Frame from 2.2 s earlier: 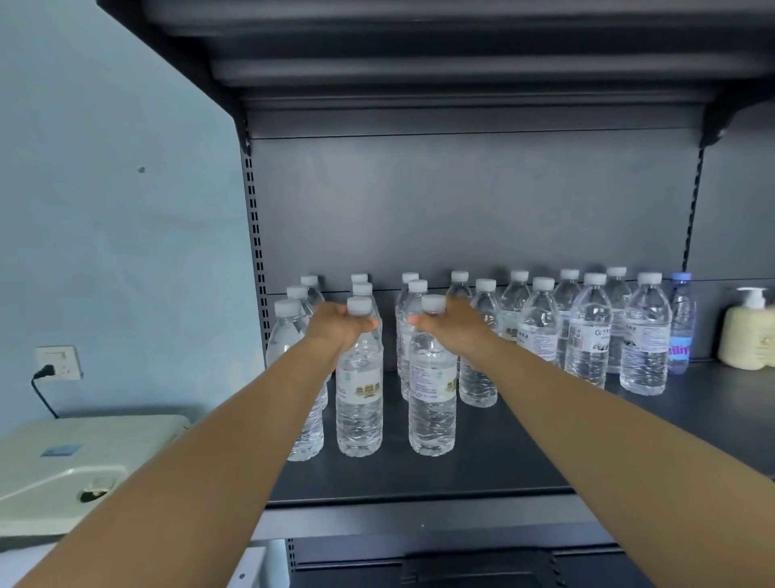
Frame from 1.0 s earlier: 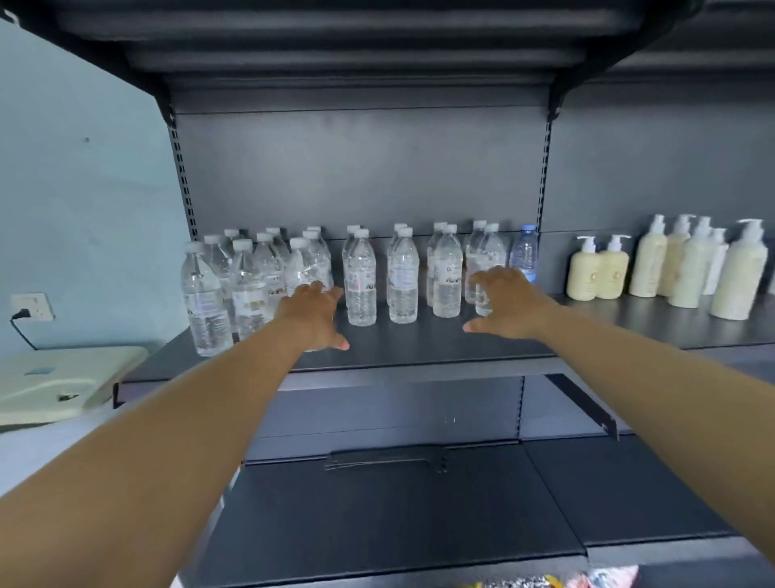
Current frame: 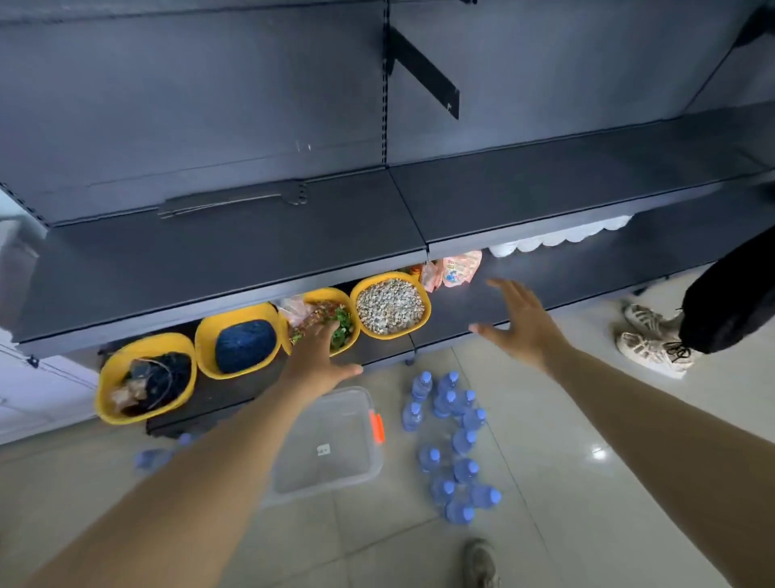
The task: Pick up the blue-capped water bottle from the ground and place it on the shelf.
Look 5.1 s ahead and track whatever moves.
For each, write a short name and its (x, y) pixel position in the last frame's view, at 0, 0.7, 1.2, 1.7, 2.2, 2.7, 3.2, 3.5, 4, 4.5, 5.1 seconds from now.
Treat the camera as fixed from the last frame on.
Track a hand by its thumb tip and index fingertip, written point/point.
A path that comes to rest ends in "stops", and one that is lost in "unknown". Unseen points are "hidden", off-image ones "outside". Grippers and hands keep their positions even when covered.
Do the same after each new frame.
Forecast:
blue-capped water bottle: (429, 458) (429, 458) (429, 458) (427, 447) (430, 402) (460, 283) outside outside outside outside outside
blue-capped water bottle: (464, 440) (464, 440) (464, 440) (464, 434) (470, 386) (514, 262) outside outside outside outside outside
left hand: (363, 368)/(337, 320) (444, 449)/(417, 433) (441, 458)/(423, 444) (437, 444)/(429, 438) (443, 396)/(434, 387) (479, 253)/(473, 248) outside outside outside outside outside
right hand: (471, 326)/(487, 279) (479, 425)/(482, 403) (462, 445)/(461, 428) (463, 435)/(462, 423) (469, 384)/(468, 373) (509, 237)/(513, 226) outside outside outside outside outside

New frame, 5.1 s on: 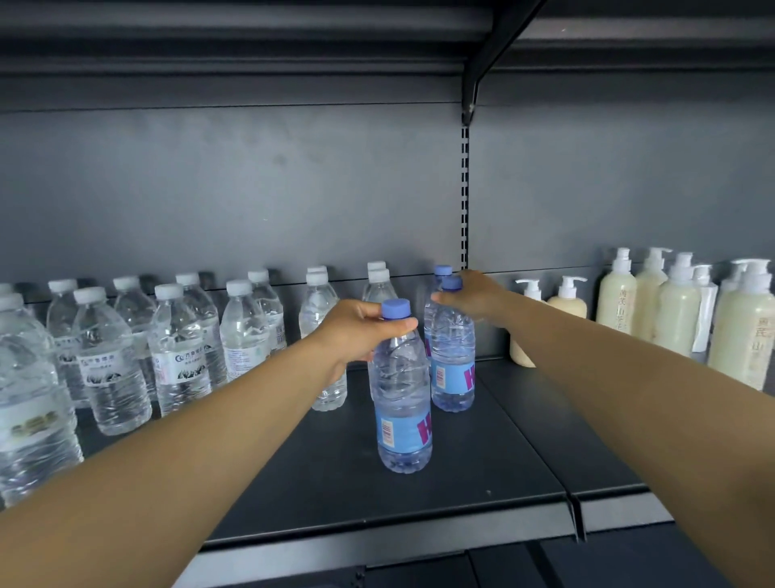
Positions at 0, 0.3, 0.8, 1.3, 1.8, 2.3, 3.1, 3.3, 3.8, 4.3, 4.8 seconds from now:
blue-capped water bottle: (401, 390) (439, 383) (474, 382) (475, 388) stops
left hand: (416, 321)/(410, 313) (456, 318)/(449, 310) (497, 317)/(484, 316) (489, 377)/(461, 320) outside outside unknown
right hand: (431, 297)/(439, 290) (463, 282)/(471, 261) (497, 280)/(499, 250) (547, 354)/(545, 296) outside outside outside outside outside outside outside

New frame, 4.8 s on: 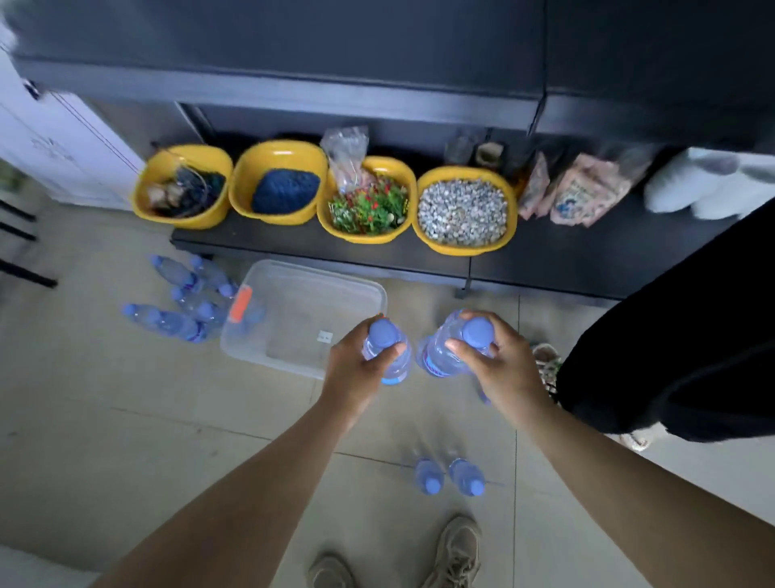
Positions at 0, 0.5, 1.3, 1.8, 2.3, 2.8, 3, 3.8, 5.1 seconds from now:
blue-capped water bottle: (386, 352) outside hidden hidden hidden hidden hidden hidden hidden
blue-capped water bottle: (454, 344) outside hidden hidden hidden hidden hidden hidden hidden
left hand: (404, 346)/(395, 326) outside unknown

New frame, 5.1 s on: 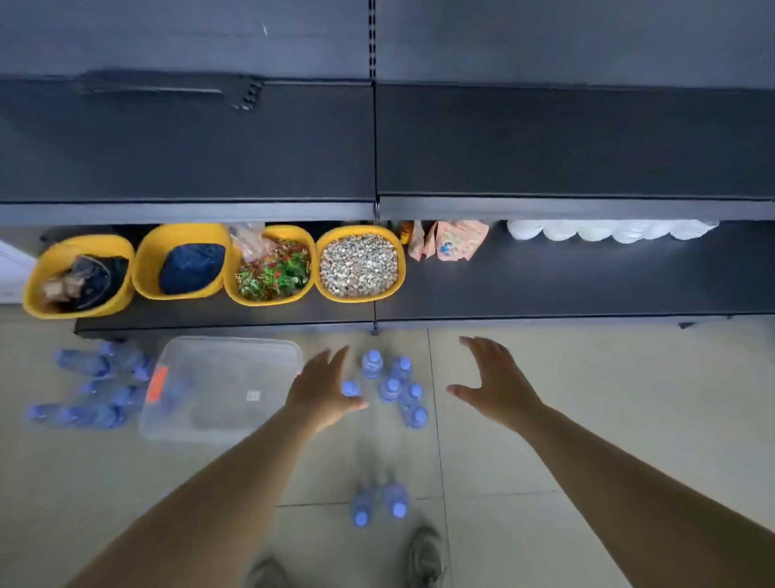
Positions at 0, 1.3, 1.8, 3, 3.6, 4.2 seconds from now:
left hand: (369, 400)/(345, 341) (404, 392)/(395, 379) (394, 402)/(390, 391) unknown
right hand: (449, 383)/(462, 333) (410, 416)/(418, 405) (410, 418)/(418, 406) unknown

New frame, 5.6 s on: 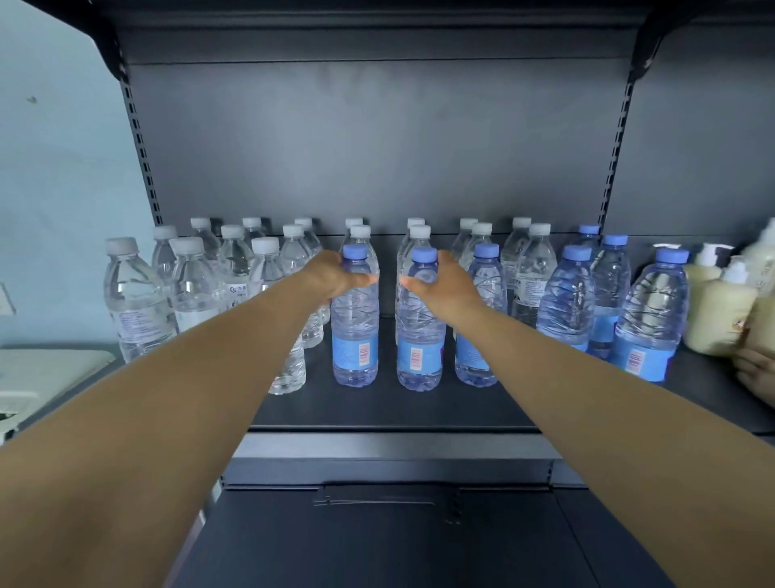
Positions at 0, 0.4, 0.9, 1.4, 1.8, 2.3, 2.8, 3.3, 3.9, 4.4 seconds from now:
left hand: (378, 277)/(354, 268) (386, 325)/(353, 266) (446, 552)/(426, 422) outside outside outside outside outside outside outside
right hand: (402, 274)/(423, 260) (448, 325)/(445, 273) (626, 533)/(614, 415) outside outside outside outside outside outside outside

